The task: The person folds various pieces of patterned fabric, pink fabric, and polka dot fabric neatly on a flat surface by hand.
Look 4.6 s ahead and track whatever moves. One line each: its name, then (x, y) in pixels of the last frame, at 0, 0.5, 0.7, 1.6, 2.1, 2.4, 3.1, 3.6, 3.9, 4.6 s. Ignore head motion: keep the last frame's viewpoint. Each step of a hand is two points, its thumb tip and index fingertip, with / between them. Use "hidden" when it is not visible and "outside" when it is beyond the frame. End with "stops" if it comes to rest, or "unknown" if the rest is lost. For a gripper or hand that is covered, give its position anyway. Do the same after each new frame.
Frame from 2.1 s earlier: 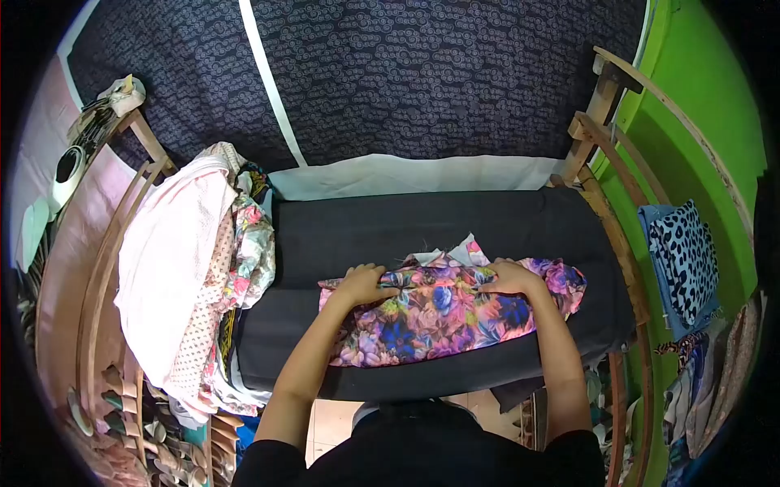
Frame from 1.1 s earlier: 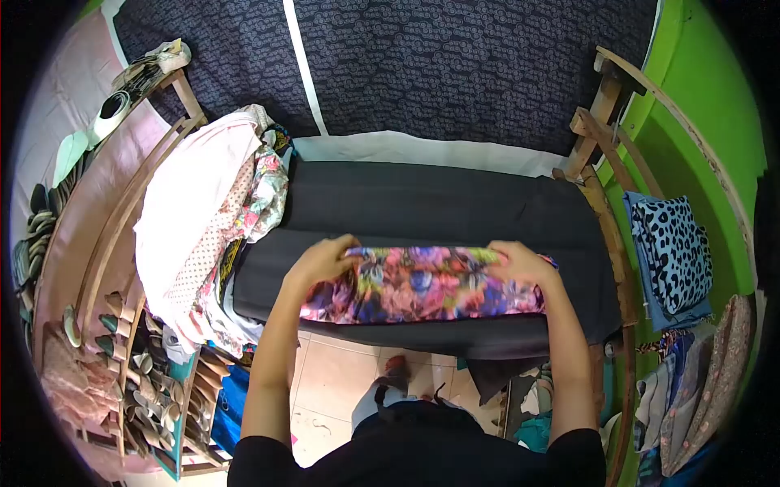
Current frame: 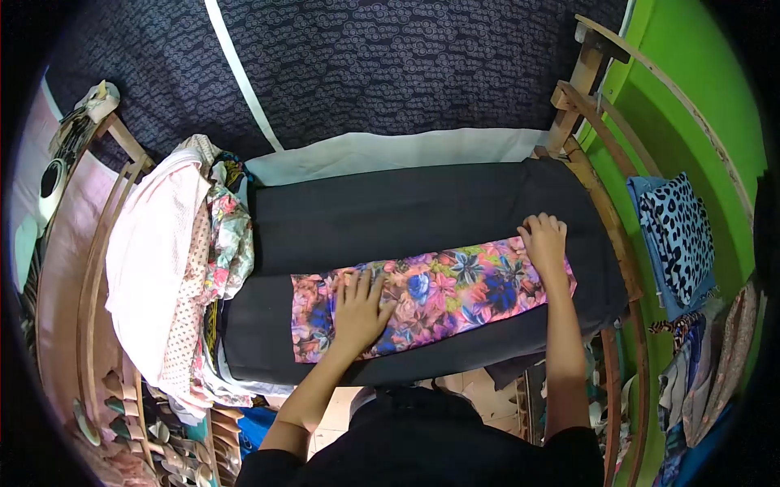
pink and purple floral fabric: (429, 297) (435, 297) (433, 294) (438, 293) (438, 293) (438, 293) (443, 300) (441, 293) (501, 239) (439, 304)
left hand: (393, 304)/(380, 275) (391, 298)/(380, 273) (444, 327)/(436, 294) (507, 307)/(518, 284) (400, 336)/(404, 315) (380, 347)/(389, 321) (427, 283)/(412, 278) (436, 263)/(447, 258) (496, 181)/(508, 164) (378, 349)/(385, 341)
right hand: (517, 232)/(523, 227) (523, 264)/(527, 248) (562, 269)/(573, 254) (579, 288)/(581, 287) (575, 287)/(577, 287) (554, 318)/(574, 301) (454, 327)/(452, 318) (455, 315)/(464, 303) (561, 221)/(569, 207) (457, 381)/(448, 376)

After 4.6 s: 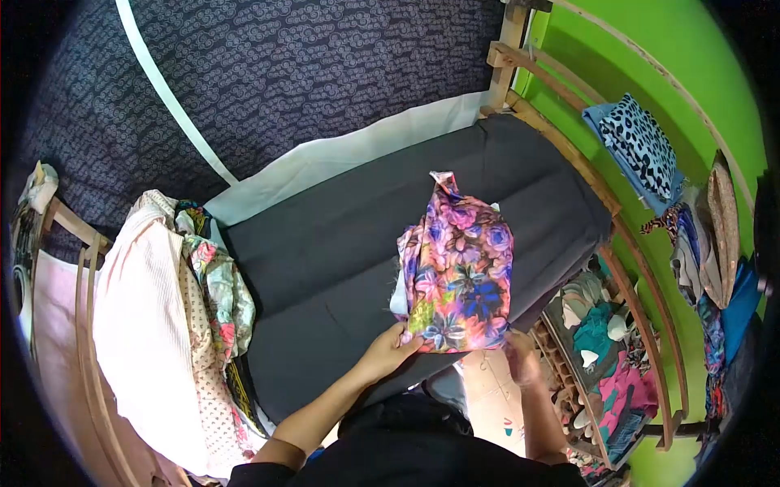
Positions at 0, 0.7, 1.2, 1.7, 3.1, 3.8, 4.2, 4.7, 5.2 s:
left hand: (424, 337)/(423, 329) (415, 285)/(410, 292) (410, 234)/(403, 240) (415, 240)/(393, 233) (418, 244)/(395, 240) (426, 290)/(406, 290) (404, 288)/(401, 285) (424, 222)/(417, 219) (471, 256)/(465, 229)
right hand: (507, 335)/(496, 335) (497, 258)/(493, 254) (495, 230)/(489, 218) (494, 227)/(501, 209) (492, 216)/(494, 196) (499, 301)/(507, 275) (503, 294)/(506, 278) (477, 227)/(479, 212) (477, 249)/(479, 231)

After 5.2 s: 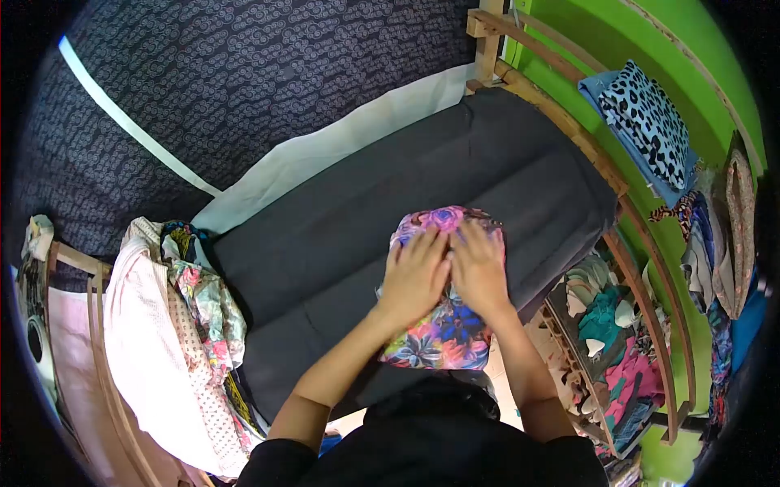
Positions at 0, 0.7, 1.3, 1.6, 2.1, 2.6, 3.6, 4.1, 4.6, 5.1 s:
pink and purple floral fabric: (444, 292) (441, 289) (443, 291) (444, 288) (439, 268) (452, 284) (644, 164) (660, 134) (673, 129) (683, 128)
left hand: (447, 266)/(441, 234) (386, 306)/(373, 277) (416, 290)/(407, 275) (429, 329)/(381, 283) (424, 336)/(423, 293) (469, 376)/(471, 320) (593, 67)/(624, 84) (631, 48)/(645, 63) (673, 71)/(667, 79) (641, 125)/(665, 112)
right hand: (455, 256)/(457, 235) (500, 303)/(509, 279) (480, 304)/(476, 283) (470, 308)/(479, 272) (502, 288)/(484, 275) (471, 299)/(455, 279) (673, 176)/(664, 155) (676, 147)/(669, 130) (698, 135)/(690, 117) (702, 163)/(712, 159)

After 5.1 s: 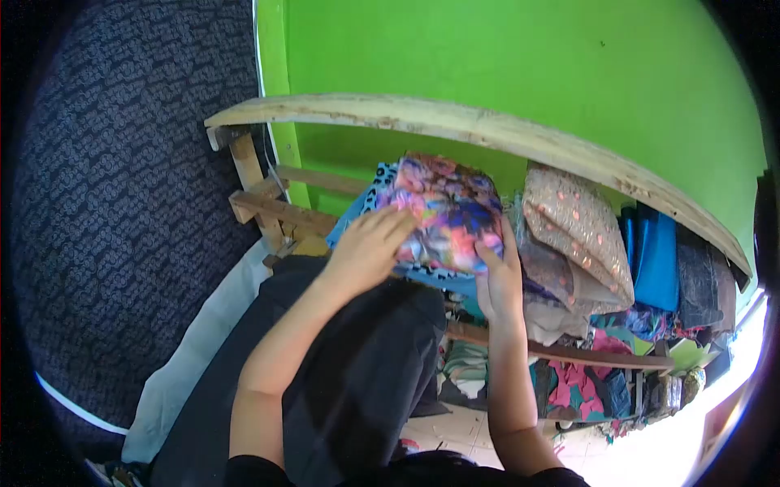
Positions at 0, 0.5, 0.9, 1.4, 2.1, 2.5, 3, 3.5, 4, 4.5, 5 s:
pink and purple floral fabric: (444, 215) (436, 213) (436, 213) (423, 209) stops
left hand: (393, 252)/(413, 219) (381, 240)/(394, 201) (419, 218)/(406, 190) (378, 383)/(370, 354) outside unknown
right hand: (481, 240)/(499, 211) (473, 246)/(489, 214) (465, 237)/(477, 226) (389, 398)/(387, 379) outside unknown

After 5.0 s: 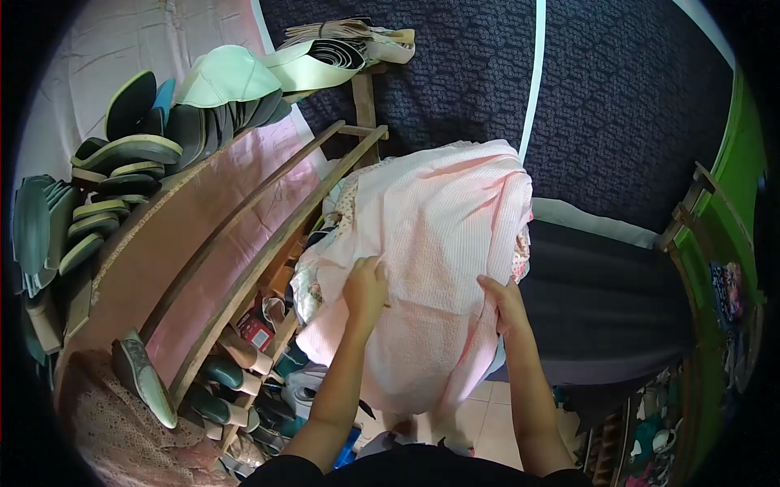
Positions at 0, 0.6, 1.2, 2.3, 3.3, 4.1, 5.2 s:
pale pink fabric: (429, 265) (467, 230) (496, 258) (466, 252) (639, 355) (611, 427) (616, 411)
left hand: (384, 268)/(377, 260) (539, 320)/(546, 294) (548, 284)/(569, 266) (558, 243)/(559, 221) (677, 374)/(681, 358) (640, 463)/(643, 449) (641, 421)/(629, 413)
right hand: (484, 278)/(486, 264) (617, 304)/(616, 292) (618, 357)/(622, 340) (566, 235)/(575, 219) (689, 361)/(700, 345) (652, 455)/(666, 439) (671, 422)/(680, 388)

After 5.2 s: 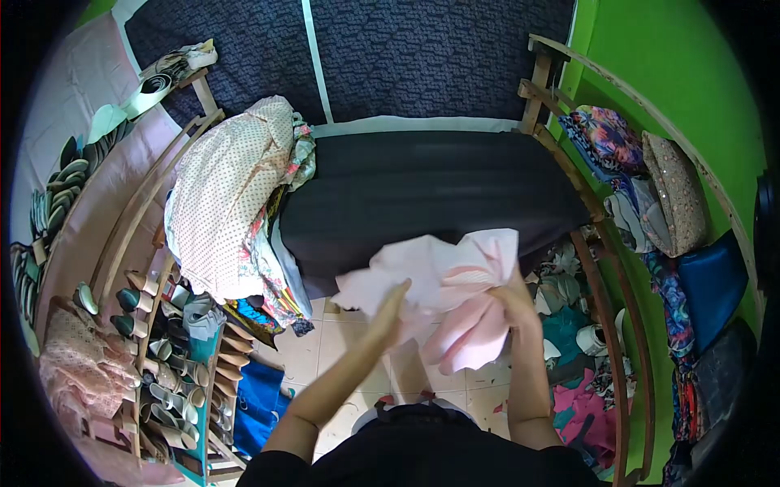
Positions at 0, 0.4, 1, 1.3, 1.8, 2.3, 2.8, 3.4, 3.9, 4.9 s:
pale pink fabric: (441, 290) (439, 304) (428, 280) (431, 296) (429, 302) (400, 326) (416, 292) (386, 307) (378, 301) (378, 249)
left hand: (409, 281)/(412, 279) (412, 273)/(424, 269) (326, 246)/(307, 229) (359, 290)/(363, 287) (324, 288)/(341, 283) (274, 267)/(296, 258) (272, 252)/(273, 254) (251, 263)/(242, 255) (221, 257)/(218, 240) (239, 201)/(237, 181)
right hand: (481, 289)/(493, 245) (495, 258)/(456, 268) (508, 252)/(497, 240) (482, 278)/(465, 262) (546, 236)/(524, 226) (495, 304)/(488, 316) (565, 217)/(564, 208) (564, 237)/(558, 228) (554, 234)/(546, 220) (569, 187)/(573, 186)

